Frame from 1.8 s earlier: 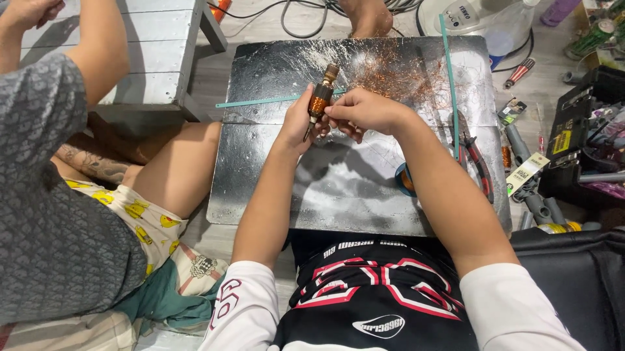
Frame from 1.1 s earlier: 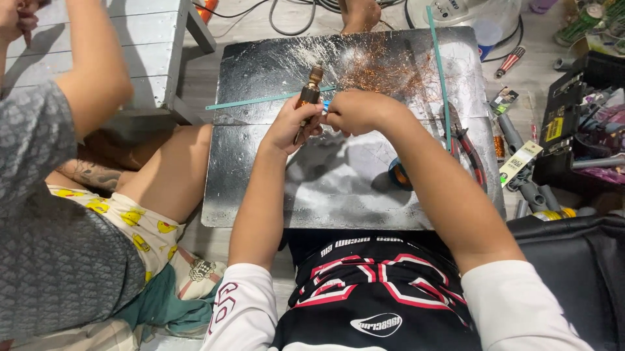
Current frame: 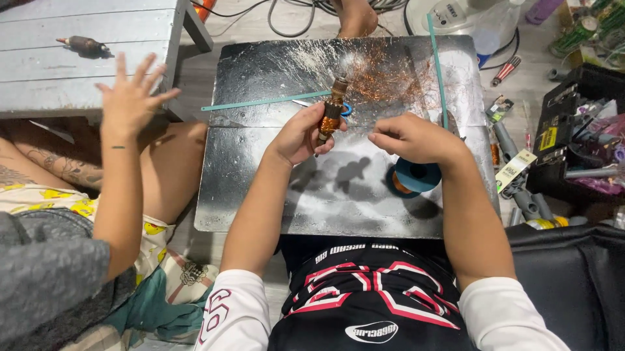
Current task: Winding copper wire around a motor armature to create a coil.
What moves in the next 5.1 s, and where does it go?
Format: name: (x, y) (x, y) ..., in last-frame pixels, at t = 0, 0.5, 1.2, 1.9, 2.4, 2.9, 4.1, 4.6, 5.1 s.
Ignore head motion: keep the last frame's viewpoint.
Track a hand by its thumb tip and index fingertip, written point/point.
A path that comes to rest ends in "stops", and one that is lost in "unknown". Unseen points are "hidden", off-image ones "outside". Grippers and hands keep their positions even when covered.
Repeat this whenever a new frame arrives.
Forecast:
copper-wound motor armature: (332, 111) (329, 113) (342, 119) (347, 128) (351, 126) (357, 126) (369, 131) (369, 134) (371, 138)
left hand: (321, 103)/(337, 108) (330, 101)/(342, 105) (335, 99)/(342, 107) (352, 114)/(360, 115) (356, 117)/(355, 111) (351, 117)/(360, 109) (366, 130)/(373, 124) (364, 124)/(373, 122) (366, 122)/(376, 119)
right hand: (375, 137)/(386, 153) (377, 140)/(387, 153) (374, 141)/(386, 154) (373, 143)/(384, 156) (373, 142)/(384, 155) (372, 142)/(380, 154) (382, 153)/(379, 156) (381, 156)/(386, 153) (378, 152)/(389, 149)

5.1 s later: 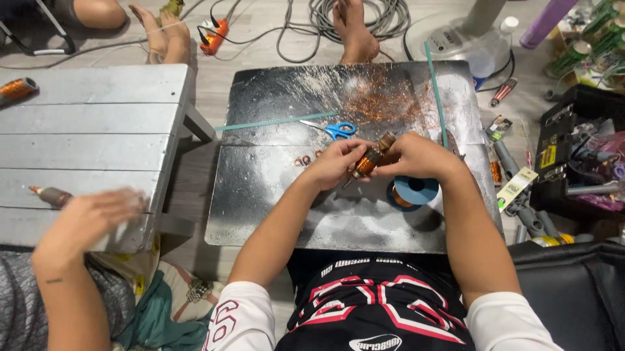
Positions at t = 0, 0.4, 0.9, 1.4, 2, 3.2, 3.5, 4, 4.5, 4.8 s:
copper-wound motor armature: (370, 159) (371, 154) (372, 152) (370, 153) (375, 148) (373, 148) (372, 149) (370, 148) stops
left hand: (365, 144)/(374, 142) (375, 165)/(377, 143) (372, 158)/(371, 146) (367, 145)/(370, 147) (373, 155)/(372, 152) (371, 153)/(369, 160) (375, 154)/(370, 158) (373, 154)/(366, 149) (370, 153)/(367, 148) (368, 149)/(360, 144)
right hand: (376, 171)/(387, 169) (381, 168)/(388, 166) (383, 171)/(386, 169) (383, 168)/(384, 168) (381, 169)/(384, 170) (376, 167)/(386, 167) (373, 167)/(386, 163) (371, 166)/(384, 160) (373, 164)/(381, 157) (373, 165)/(378, 158)

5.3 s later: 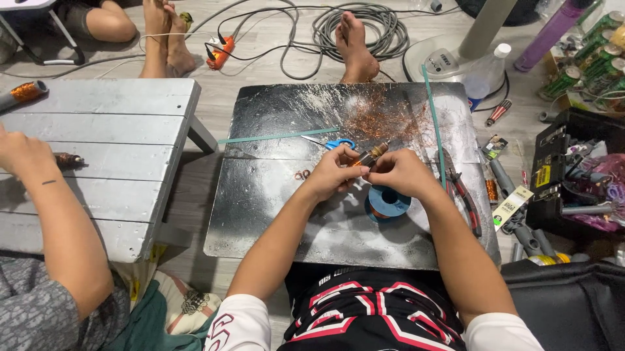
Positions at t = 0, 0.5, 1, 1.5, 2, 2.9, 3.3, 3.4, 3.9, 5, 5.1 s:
left hand: (366, 168)/(357, 158) (352, 152)/(359, 157) (346, 152)/(357, 159) (358, 164)/(352, 161) (355, 160)/(361, 158) (361, 167)/(357, 161) (362, 169)/(356, 160) (362, 168)/(356, 162) (357, 158)/(353, 161) stops
right hand: (370, 180)/(376, 177) (364, 180)/(369, 180) (361, 185)/(363, 186) (362, 183)/(362, 187) (361, 184)/(366, 191) (363, 186)/(370, 188) stops

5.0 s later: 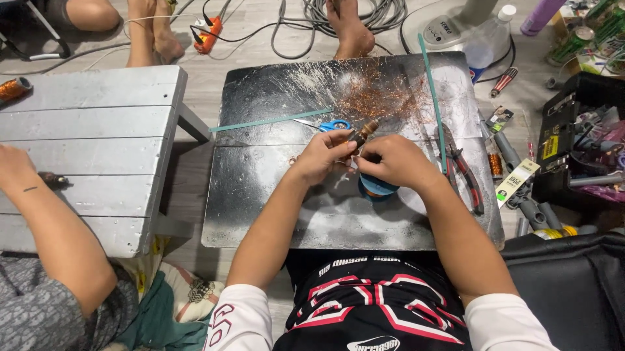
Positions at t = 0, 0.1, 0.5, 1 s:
left hand: (356, 143)/(357, 135) (353, 141)/(355, 135) (344, 133)/(354, 136) (342, 132)/(349, 138)

